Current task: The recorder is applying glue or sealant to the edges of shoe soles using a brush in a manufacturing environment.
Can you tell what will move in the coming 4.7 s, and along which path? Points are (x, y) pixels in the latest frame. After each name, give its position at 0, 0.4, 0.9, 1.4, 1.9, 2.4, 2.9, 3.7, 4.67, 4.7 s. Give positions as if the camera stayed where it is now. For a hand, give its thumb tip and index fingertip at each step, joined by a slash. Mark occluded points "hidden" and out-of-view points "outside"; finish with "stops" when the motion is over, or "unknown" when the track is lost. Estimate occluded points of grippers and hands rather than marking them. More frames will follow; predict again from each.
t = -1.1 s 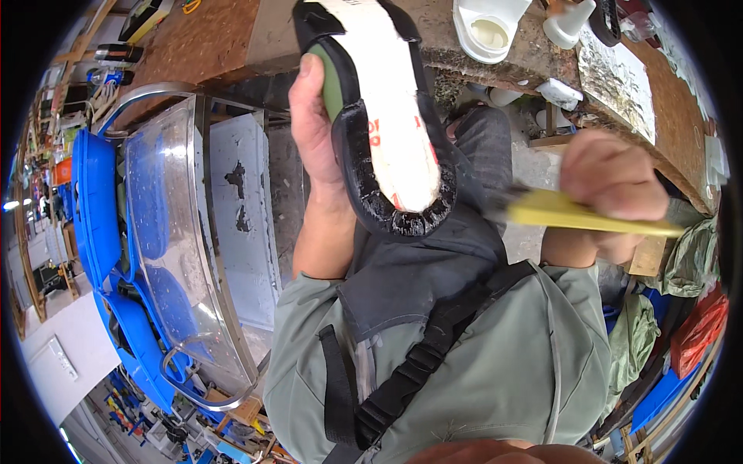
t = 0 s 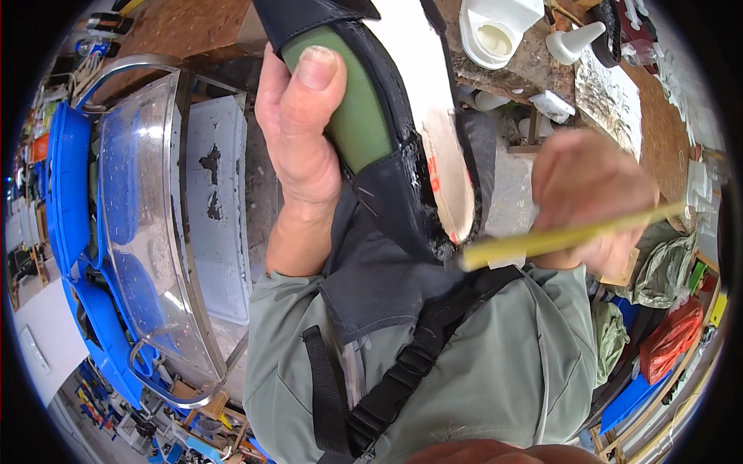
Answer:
black shoe with white insole on a green last: (383, 122) (380, 122) (380, 117) (344, 118) (267, 32) hidden hidden hidden hidden hidden
yellow glue brush: (563, 238) (531, 247) (535, 284) (626, 159) (561, 41) (618, 3) outside (535, 60) (498, 9) (493, 14)
white cone-shaped lid: (572, 44) (572, 44) (572, 44) (572, 44) (572, 44) (572, 44) (572, 44) (572, 44) (421, 47) (415, 52)
left hand: (312, 57)/(324, 31) (285, 53)/(329, 28) (283, 91)/(324, 45) (264, 109)/(343, 62) (224, 16)/outside unknown
right hand: (566, 231)/(556, 207) (565, 282)/(548, 235) (542, 309)/(526, 269) (640, 171)/(633, 127) (556, 37)/(550, 26) outside unknown

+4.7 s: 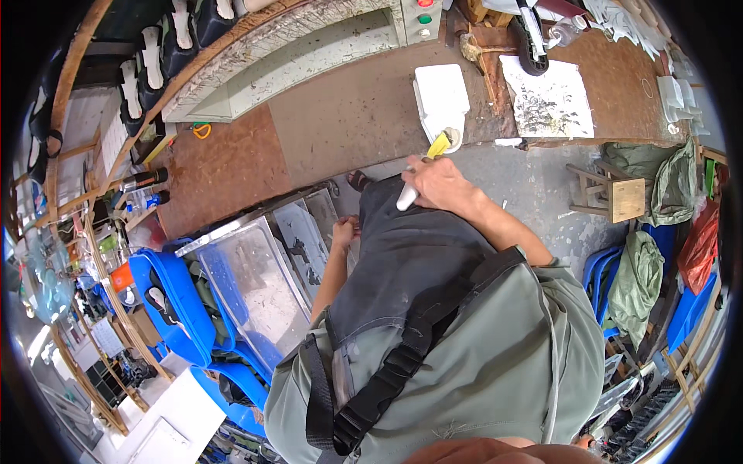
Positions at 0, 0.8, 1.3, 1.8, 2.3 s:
white plastic glue pot: (441, 103) (441, 103) (443, 103) (445, 100) (571, 173)
white cone-shaped lid: (407, 194) (471, 132) (451, 135) (459, 131) (588, 175)
left hand: (353, 220)/(357, 219) (355, 217)/(358, 215) (354, 223)/(356, 222) (372, 183)/(375, 185) (418, 60)/(429, 66)
right hand: (422, 194)/(417, 179) (459, 132)/(469, 123) (438, 145)/(458, 121) (442, 130)/(459, 112) (579, 182)/(584, 188)

